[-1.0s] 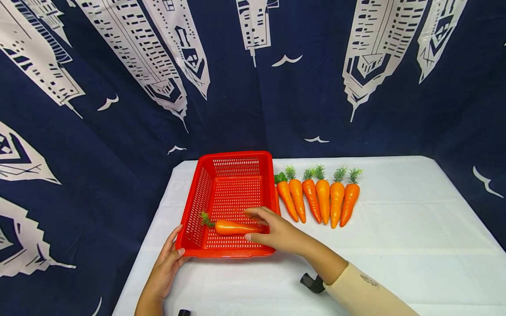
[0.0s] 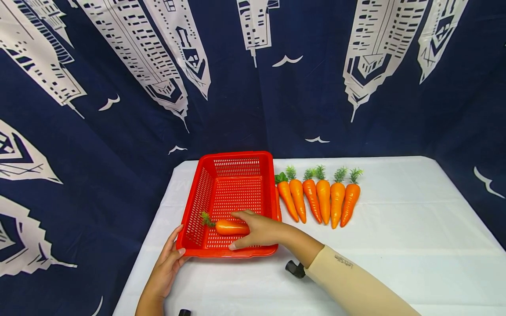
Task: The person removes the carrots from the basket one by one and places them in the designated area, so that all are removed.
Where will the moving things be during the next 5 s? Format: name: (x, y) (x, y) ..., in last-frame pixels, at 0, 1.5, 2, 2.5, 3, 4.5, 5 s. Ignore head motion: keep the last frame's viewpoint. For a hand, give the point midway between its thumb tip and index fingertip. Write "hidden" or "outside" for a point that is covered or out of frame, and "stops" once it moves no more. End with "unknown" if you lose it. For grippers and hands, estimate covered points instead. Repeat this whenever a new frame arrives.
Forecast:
orange toy carrot with green leaves: (234, 228) (230, 236) (228, 242) (222, 243) (220, 242) (217, 232) (217, 223)
right hand: (236, 230) (229, 237) (229, 241) (230, 245) (229, 245) (228, 235) (228, 225)

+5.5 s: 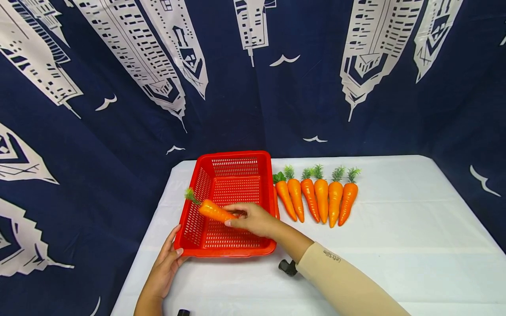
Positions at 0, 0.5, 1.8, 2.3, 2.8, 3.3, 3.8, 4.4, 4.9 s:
orange toy carrot with green leaves: (218, 214) (223, 203) (252, 179) (263, 178) (282, 177) (295, 179) (306, 183) (323, 185) (341, 187)
right hand: (229, 217) (233, 208) (258, 185) (270, 183) (288, 182) (302, 184) (312, 187) (331, 188) (348, 191)

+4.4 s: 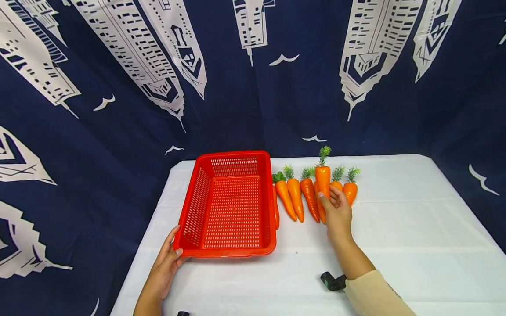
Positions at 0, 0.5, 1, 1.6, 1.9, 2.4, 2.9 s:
orange toy carrot with green leaves: (323, 184) (341, 187) (355, 189) (359, 198) (360, 201) stops
right hand: (330, 188) (348, 190) (362, 191) (366, 198) (368, 199) (366, 202) (370, 205)

